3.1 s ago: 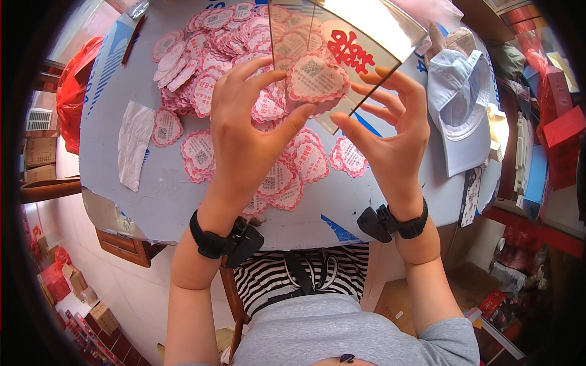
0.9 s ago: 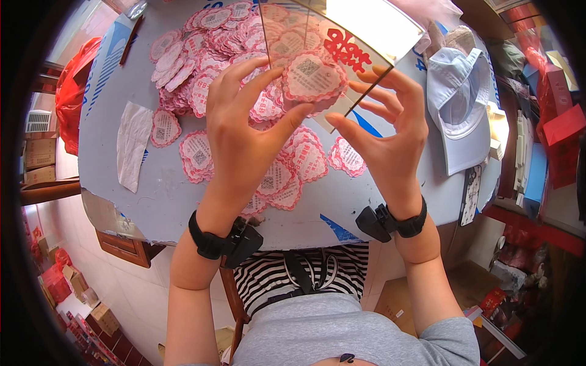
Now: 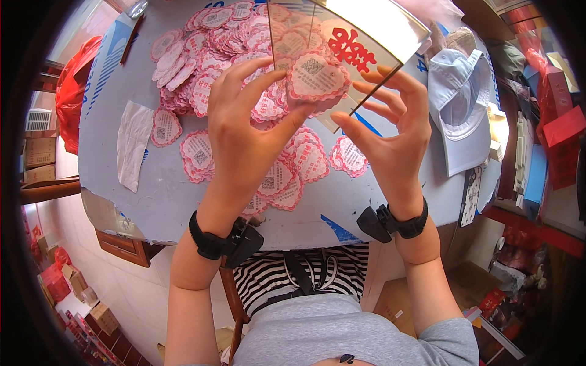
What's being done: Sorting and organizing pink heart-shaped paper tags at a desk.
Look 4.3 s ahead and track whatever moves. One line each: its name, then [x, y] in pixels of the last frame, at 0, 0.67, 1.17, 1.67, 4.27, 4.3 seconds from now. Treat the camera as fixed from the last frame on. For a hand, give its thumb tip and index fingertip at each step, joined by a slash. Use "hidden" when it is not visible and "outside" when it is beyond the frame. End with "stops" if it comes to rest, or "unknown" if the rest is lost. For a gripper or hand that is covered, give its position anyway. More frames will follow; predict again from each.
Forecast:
clear box with red emblem: [342, 48] [342, 49] [340, 49] [345, 48] [354, 45] [354, 45]
left hand: [300, 108]/[280, 76] [299, 109]/[282, 75] [299, 110]/[282, 75] [301, 108]/[282, 75] [292, 104]/[287, 86] [293, 104]/[287, 86]

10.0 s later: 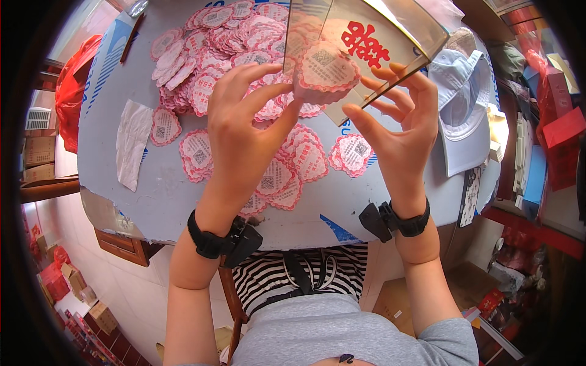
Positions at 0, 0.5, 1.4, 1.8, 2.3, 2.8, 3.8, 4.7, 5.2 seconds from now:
clear box with red emblem: [357, 44] [365, 42] [361, 44] [361, 44] [376, 47] [378, 51] [350, 62] [362, 59] [363, 59]
stack of pink heart tags: [326, 71] [333, 68] [328, 70] [327, 69] [333, 68] [330, 71] [310, 94] [318, 90] [318, 91]
left hand: [291, 102]/[286, 86] [288, 99]/[287, 81] [290, 102]/[288, 84] [289, 101]/[290, 84] [287, 84]/[283, 68] [277, 80]/[312, 71] [256, 89]/[326, 78] [255, 83]/[318, 72] [254, 85]/[314, 72]
right hand: [342, 110]/[394, 65] [348, 105]/[401, 63] [344, 109]/[397, 65] [343, 110]/[396, 65] [353, 118]/[411, 66] [357, 126]/[417, 69] [339, 141]/[393, 70] [348, 142]/[404, 70] [349, 142]/[405, 70]

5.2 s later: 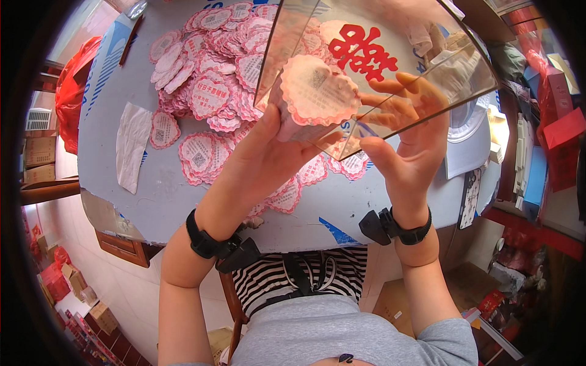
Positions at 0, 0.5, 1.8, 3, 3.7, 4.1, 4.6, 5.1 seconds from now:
clear box with red emblem: [362, 62] [362, 64] [367, 64] [410, 37] stops
stack of pink heart tags: [316, 94] [317, 96] [325, 94] [392, 52] stops
loose pile of pink heart tags: [226, 64] [226, 64] [226, 64] [226, 64] [226, 64] [226, 64] [237, 56] [228, 51]
left hand: [252, 89]/[313, 75] [256, 88]/[316, 78] [257, 89]/[316, 80] [254, 83]/[291, 59] [228, 70]/[247, 43] [178, 72]/[161, 54] [189, 69]/[161, 66] [206, 66]/[194, 51]
right hand: [347, 147]/[404, 73] [347, 147]/[402, 73] [354, 142]/[408, 71] [402, 67]/[428, 60] [455, 147]/[473, 127] [412, 171]/[403, 150] [347, 60]/[331, 51] [267, 52]/[263, 40]

